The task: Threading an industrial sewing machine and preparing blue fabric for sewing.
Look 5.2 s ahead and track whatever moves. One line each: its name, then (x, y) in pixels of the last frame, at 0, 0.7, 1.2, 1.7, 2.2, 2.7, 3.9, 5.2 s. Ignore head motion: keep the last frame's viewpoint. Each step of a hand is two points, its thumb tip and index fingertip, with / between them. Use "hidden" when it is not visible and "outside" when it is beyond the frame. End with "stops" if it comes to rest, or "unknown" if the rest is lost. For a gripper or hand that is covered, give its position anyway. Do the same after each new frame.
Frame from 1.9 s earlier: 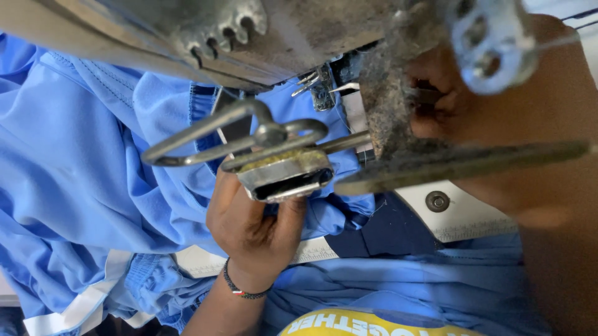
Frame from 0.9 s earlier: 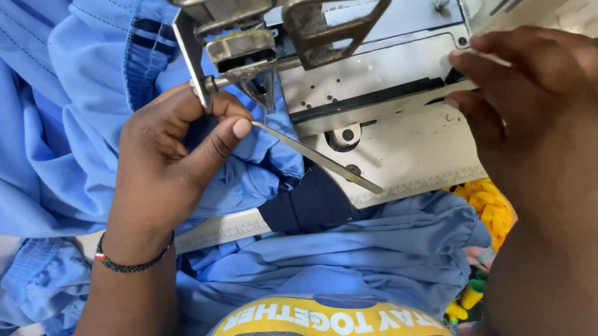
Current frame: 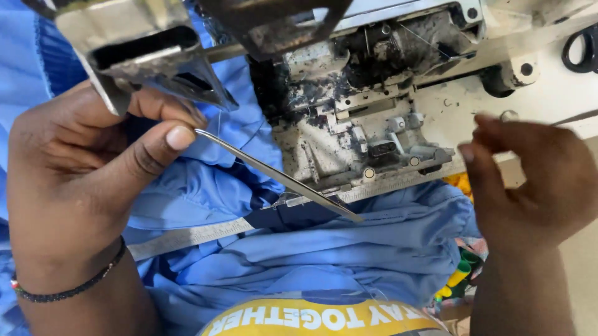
metal tweezers: (278, 175) (238, 204) (258, 207) (463, 212) (443, 72) (440, 79) (443, 80) (440, 136)
light blue sewing thread: (220, 121) (236, 172) hidden hidden hidden hidden hidden hidden
left hand: (190, 124)/(185, 118) (170, 139)/(173, 131) (184, 158)/(186, 156) (177, 235)/(181, 228) (131, 227)/(99, 185) (141, 223)/(129, 200) (180, 241)/(175, 227) (336, 142)/(404, 114)
right hand: (456, 139)/(469, 126) (496, 55)/(478, 40) (438, 181)/(425, 144) (476, 241)/(460, 201) (456, 90)/(465, 81) (444, 89)/(457, 101) (455, 90)/(464, 103) (454, 142)/(458, 144)

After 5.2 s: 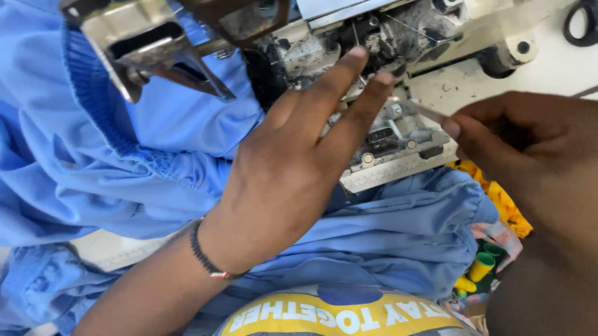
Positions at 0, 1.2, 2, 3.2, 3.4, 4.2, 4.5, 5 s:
metal tweezers: (428, 113) (387, 104) (298, 4) (299, 13) stops
left hand: (321, 120)/(378, 87) (209, 215)/(195, 192) (184, 135)/(160, 84) (186, 134)/(153, 82) (186, 134)/(153, 83) (186, 135)/(154, 83) stops
right hand: (442, 116)/(447, 119) (337, 157)/(337, 145) (272, 46)/(284, 72) (263, 44)/(255, 56) (263, 43)/(255, 55) (265, 36)/(253, 55) (263, 35)/(250, 54) (262, 41)/(247, 53)

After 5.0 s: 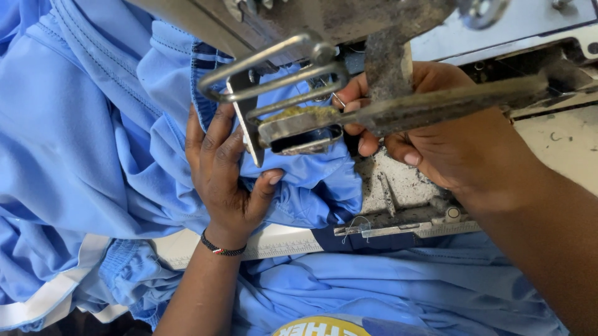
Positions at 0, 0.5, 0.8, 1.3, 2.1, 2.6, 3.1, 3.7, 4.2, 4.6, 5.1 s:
metal tweezers: (407, 65) (408, 65) (418, 59) (439, 47) hidden hidden hidden (397, 63) hidden hidden hidden
left hand: (274, 176)/(253, 124) (276, 175)/(253, 122) (275, 176)/(255, 122) (275, 178)/(255, 127) (278, 180)/(244, 127) (235, 151)/(235, 136) (294, 103)/(287, 92) (293, 120)/(300, 87) (302, 94)/(309, 75) (304, 93)/(300, 82) (299, 97)/(286, 91)
right hand: (361, 91)/(344, 101) (367, 78)/(347, 92) (373, 89)/(346, 99) (428, 101)/(398, 62) (367, 68)/(378, 79) (370, 84)/(398, 89) (392, 95)/(399, 107) (379, 118)/(388, 118) (381, 87)/(379, 85) (402, 76)/(384, 80) (402, 68)/(362, 79)

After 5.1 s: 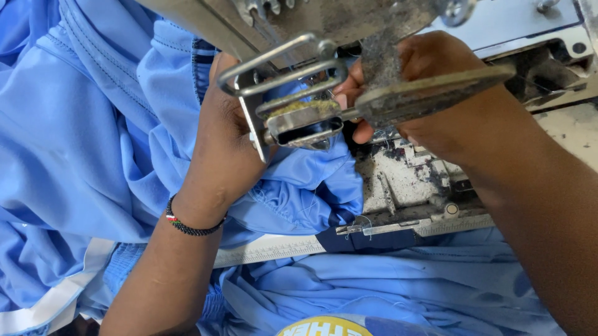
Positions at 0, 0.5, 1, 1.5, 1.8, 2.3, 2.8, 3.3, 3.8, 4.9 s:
left hand: (301, 99)/(288, 93) (303, 102)/(286, 81) (308, 106)/(289, 84) (309, 112)/(284, 70) (309, 108)/(287, 68) (304, 108)/(285, 74) (306, 112)/(287, 71) (306, 107)/(298, 84) (301, 111)/(287, 79) (302, 111)/(283, 68)
right hand: (398, 69)/(361, 81) (346, 88)/(348, 103) (347, 87)/(341, 96) (334, 89)/(339, 92) (336, 108)/(351, 78) (329, 95)/(330, 77) (327, 93)/(348, 66) (346, 96)/(337, 91) (338, 99)/(347, 102) (346, 101)/(342, 90)

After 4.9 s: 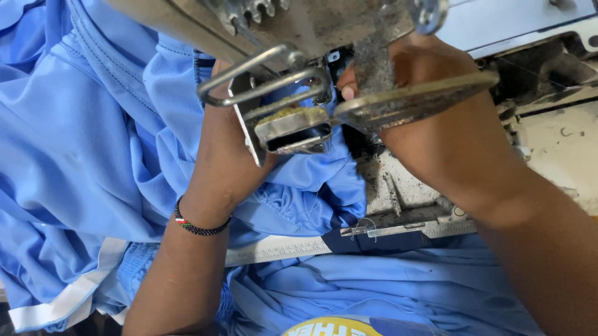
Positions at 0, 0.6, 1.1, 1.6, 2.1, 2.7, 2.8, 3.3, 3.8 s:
metal tweezers: hidden hidden hidden hidden hidden hidden hidden (551, 68) outside
left hand: (303, 109)/(284, 67) (308, 120)/(281, 56) (308, 112)/(285, 68) (307, 115)/(289, 74) (304, 106)/(293, 74) (310, 114)/(286, 63) (307, 106)/(282, 59) (285, 106)/(268, 86) (235, 166)/(236, 159)
right hand: (348, 99)/(344, 87) (348, 95)/(345, 83) (344, 93)/(343, 93) (346, 95)/(345, 87) (341, 94)/(340, 89) (347, 96)/(344, 88) (361, 107)/(368, 96) (531, 99)/(540, 99) (529, 142)/(542, 147)

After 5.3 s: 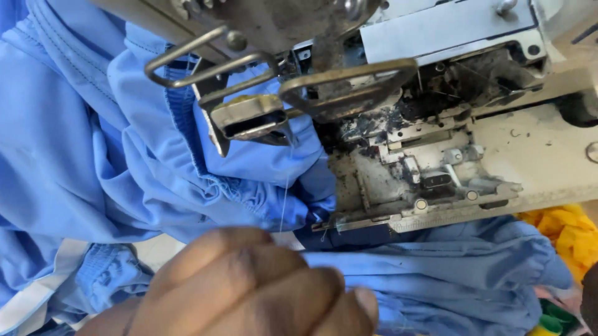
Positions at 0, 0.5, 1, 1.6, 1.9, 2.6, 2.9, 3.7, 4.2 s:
metal tweezers: hidden hidden (538, 148) (380, 152) (370, 151) (367, 153) (362, 152) (317, 79) (317, 78)
light blue sewing thread: hidden hidden (313, 188) (340, 142) (338, 143) (335, 143) (335, 145) hidden hidden

